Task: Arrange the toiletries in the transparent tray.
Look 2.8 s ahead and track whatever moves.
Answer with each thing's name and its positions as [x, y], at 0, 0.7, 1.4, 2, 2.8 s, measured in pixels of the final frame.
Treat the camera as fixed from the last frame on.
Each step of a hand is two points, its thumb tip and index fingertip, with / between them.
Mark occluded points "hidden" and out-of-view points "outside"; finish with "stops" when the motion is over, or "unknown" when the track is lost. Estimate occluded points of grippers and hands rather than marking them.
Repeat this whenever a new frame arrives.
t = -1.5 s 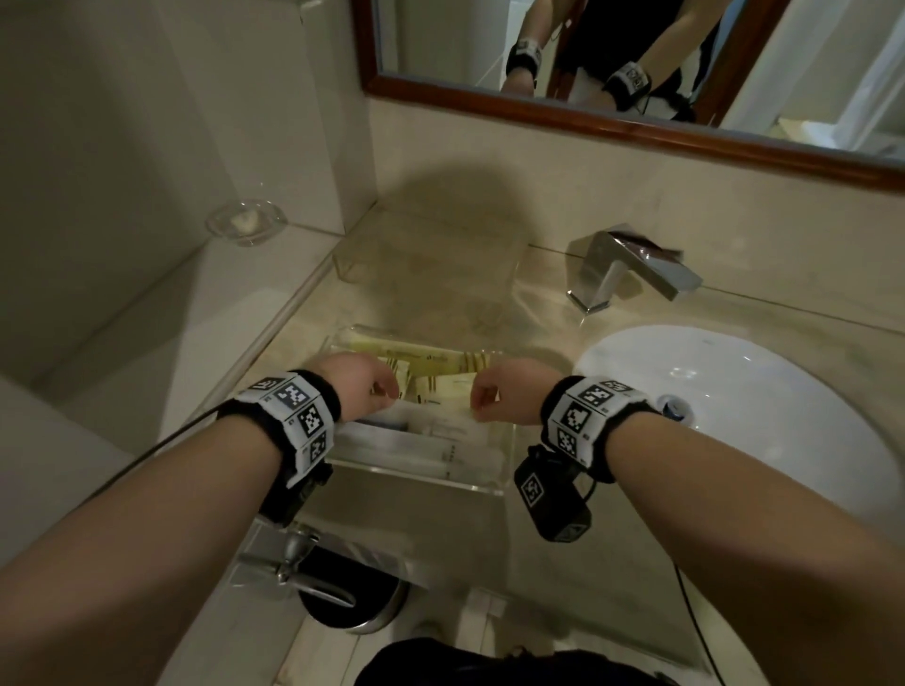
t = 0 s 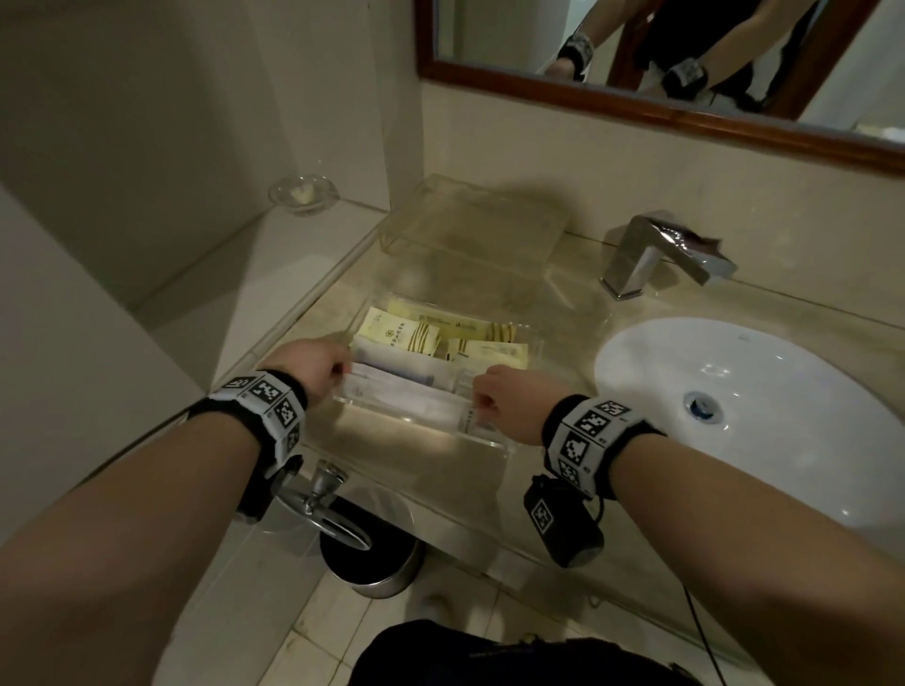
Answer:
left hand: [340, 374]/[344, 364] [342, 376]/[352, 356] [343, 380]/[352, 370] [368, 392]/[380, 380] [400, 300]/[388, 291]
right hand: [477, 403]/[481, 406] [501, 420]/[507, 403] [495, 421]/[499, 399] [471, 416]/[474, 404] [522, 331]/[514, 313]

